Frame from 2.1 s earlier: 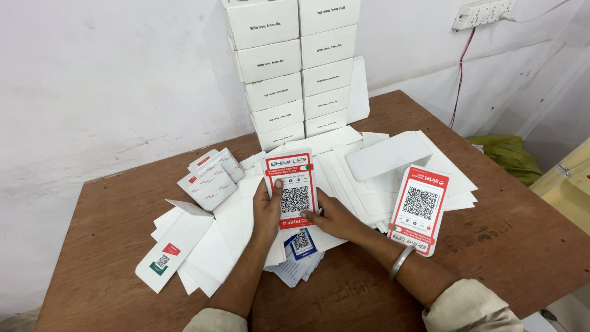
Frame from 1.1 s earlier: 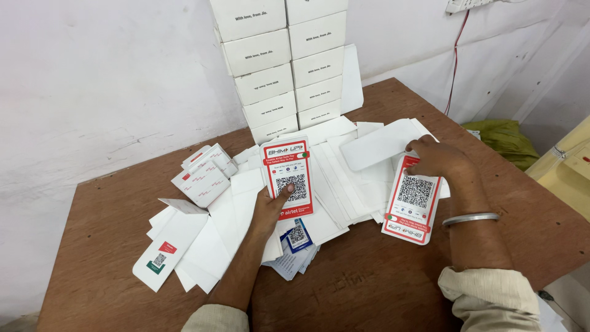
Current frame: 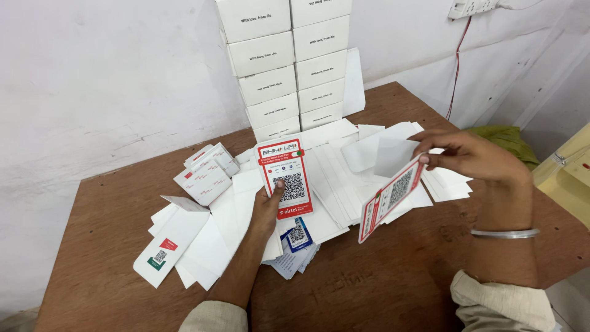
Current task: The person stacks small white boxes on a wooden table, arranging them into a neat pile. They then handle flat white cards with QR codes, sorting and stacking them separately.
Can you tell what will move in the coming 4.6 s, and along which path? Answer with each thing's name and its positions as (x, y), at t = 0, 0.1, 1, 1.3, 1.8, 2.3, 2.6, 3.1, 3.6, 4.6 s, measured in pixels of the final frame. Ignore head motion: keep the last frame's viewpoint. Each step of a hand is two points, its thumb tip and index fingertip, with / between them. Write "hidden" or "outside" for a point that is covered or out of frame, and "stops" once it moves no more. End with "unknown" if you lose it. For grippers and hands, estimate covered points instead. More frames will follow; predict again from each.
stack of red Airtel QR stands: (285, 178) (278, 178) (256, 160) (270, 169) (286, 177) (286, 178) (288, 179) (274, 175) (270, 175) (263, 174)
single red Airtel QR stand: (392, 197) (377, 185) (280, 180) (282, 180) (288, 180) hidden hidden hidden hidden hidden
white folded card stand: (376, 150) (376, 150) (376, 150) (376, 150) (376, 150) (376, 150) (381, 148) (404, 114) (305, 159) (328, 150)
left hand: (282, 182)/(291, 183) (273, 180)/(283, 178) (251, 183)/(272, 174) (257, 181)/(279, 177) (297, 190)/(298, 187) (298, 189)/(299, 187) (300, 189)/(299, 188) (286, 183)/(286, 180) (277, 182)/(279, 178) (256, 179)/(265, 176)
right hand: (421, 164)/(412, 160) (408, 156)/(397, 152) (304, 192)/(311, 198) (303, 194)/(310, 185) (303, 204)/(305, 179) (340, 183)/(328, 162) (394, 165)/(385, 137) (399, 137)/(407, 121) (316, 198)/(315, 160) (336, 164)/(337, 172)

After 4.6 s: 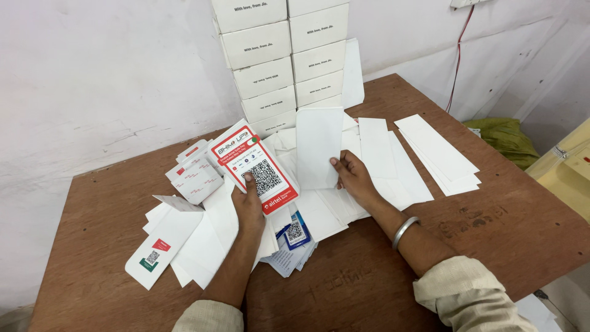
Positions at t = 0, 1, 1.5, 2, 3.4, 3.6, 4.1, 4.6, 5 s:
stack of red Airtel QR stands: (255, 169) (282, 176) (282, 179) (282, 173) (290, 173) (308, 163) (380, 109) (421, 79) (403, 71)
left hand: (248, 175)/(258, 171) (277, 178)/(283, 176) (278, 179)/(284, 181) (288, 184)/(289, 180) (307, 208)/(305, 199) (294, 195)/(288, 168) (317, 209)/(313, 183) (320, 211)/(318, 189) (321, 207)/(319, 188)
right hand: (331, 158)/(333, 167) (313, 185)/(300, 183) (297, 216)/(294, 183) (302, 206)/(305, 176) (287, 222)/(318, 166) (295, 208)/(329, 156) (342, 149)/(386, 112) (384, 117)/(434, 81) (379, 108)/(415, 69)

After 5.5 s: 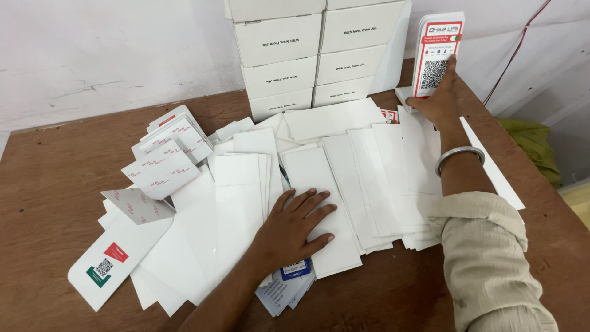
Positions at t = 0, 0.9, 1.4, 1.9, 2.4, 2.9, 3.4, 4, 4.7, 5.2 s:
stack of red Airtel QR stands: (437, 58) (406, 53) (416, 45) (398, 55) (395, 51) (399, 52) (403, 61) (410, 64) (440, 66) (439, 74)
right hand: (409, 102)/(458, 54) (386, 95)/(435, 44) (383, 80)/(439, 41) (375, 90)/(419, 50) (369, 77)/(419, 47) (368, 75)/(423, 51) (375, 97)/(431, 67) (377, 108)/(436, 80) (401, 104)/(463, 78) (362, 121)/(377, 110)

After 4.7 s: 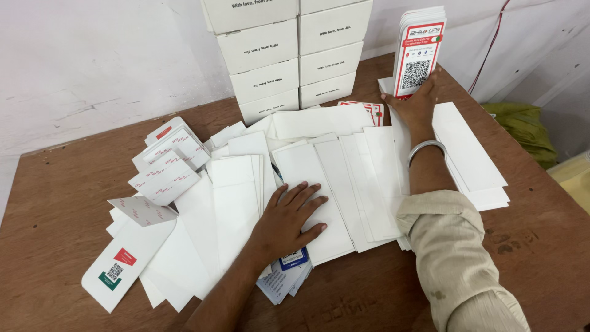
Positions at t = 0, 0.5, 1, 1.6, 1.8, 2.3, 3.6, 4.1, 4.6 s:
stack of red Airtel QR stands: (419, 55) (418, 63) (418, 63) (418, 63) (418, 63) (419, 58) (410, 58) (412, 62) (406, 66)
left hand: (325, 225)/(323, 199) (325, 227)/(324, 200) (324, 230)/(322, 204) (321, 236)/(319, 210) (322, 235)/(322, 210) (320, 231)/(321, 210) (388, 128)/(374, 104) (382, 133)/(369, 111) (372, 141)/(361, 120)
right hand: (386, 95)/(442, 65) (349, 114)/(363, 103) (340, 122)/(357, 112) (342, 117)/(354, 105) (371, 102)/(395, 85) (384, 95)/(442, 70) (380, 99)/(425, 79) (378, 104)/(427, 83) (370, 110)/(419, 86)

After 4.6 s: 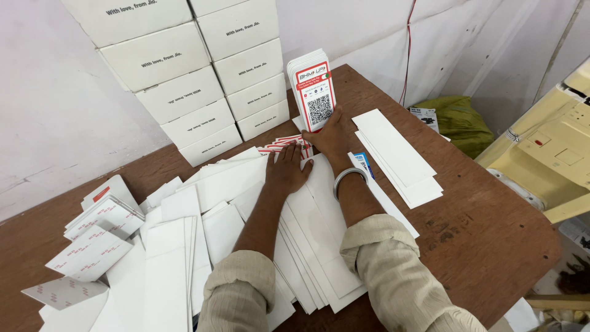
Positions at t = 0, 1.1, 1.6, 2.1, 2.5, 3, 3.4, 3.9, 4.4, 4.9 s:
stack of red Airtel QR stands: (313, 93) (308, 89) (313, 98) (284, 139) stops
bundle of folded red and white QR stands: (97, 228) (97, 228) (97, 228) (97, 228) (97, 228) (85, 228) (79, 233) (49, 234) (163, 232) (183, 224)
left hand: (311, 162)/(298, 144) (313, 155)/(303, 138) (315, 157)/(304, 139) (285, 175)/(277, 153) (227, 200)/(220, 176) (133, 240)/(74, 199) (132, 237)/(73, 214) (99, 210)/(50, 222) (180, 239)/(149, 232) (142, 274)/(116, 249)
right hand: (304, 134)/(341, 105) (299, 129)/(338, 97) (319, 115)/(337, 94) (276, 190)/(285, 163) (230, 217)/(239, 186) (193, 251)/(202, 217) (186, 260)/(194, 226) (183, 259)/(191, 228) (206, 237)/(193, 205) (186, 251)/(199, 206)

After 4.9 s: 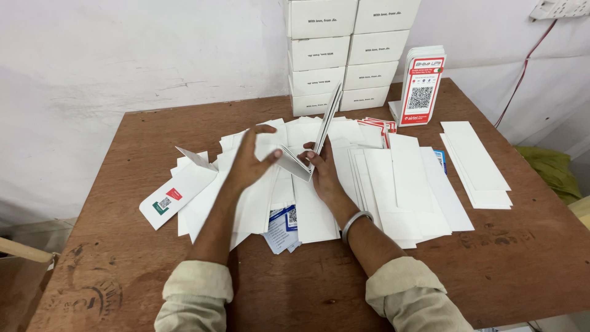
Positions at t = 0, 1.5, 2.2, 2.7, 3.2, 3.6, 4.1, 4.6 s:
bundle of folded red and white QR stands: (324, 127) (323, 130) (304, 133) (304, 135) (305, 137) (299, 138) (294, 139) (292, 139)
white stand with green and red QR sticker: (174, 196) (281, 126) (269, 128) (281, 134) (291, 133) (288, 133) (286, 140) (292, 141)
left hand: (283, 152)/(271, 131) (252, 167)/(268, 161) (259, 156)/(258, 134) (283, 176)/(265, 133) (297, 171)/(261, 139) (298, 172)/(261, 141) (288, 149)/(273, 143) (291, 152)/(287, 143)
right hand: (308, 153)/(317, 132) (296, 162)/(335, 131) (300, 154)/(306, 147) (302, 159)/(298, 147) (293, 171)/(290, 155) (289, 183)/(290, 147) (289, 180)/(299, 143) (292, 172)/(314, 131)

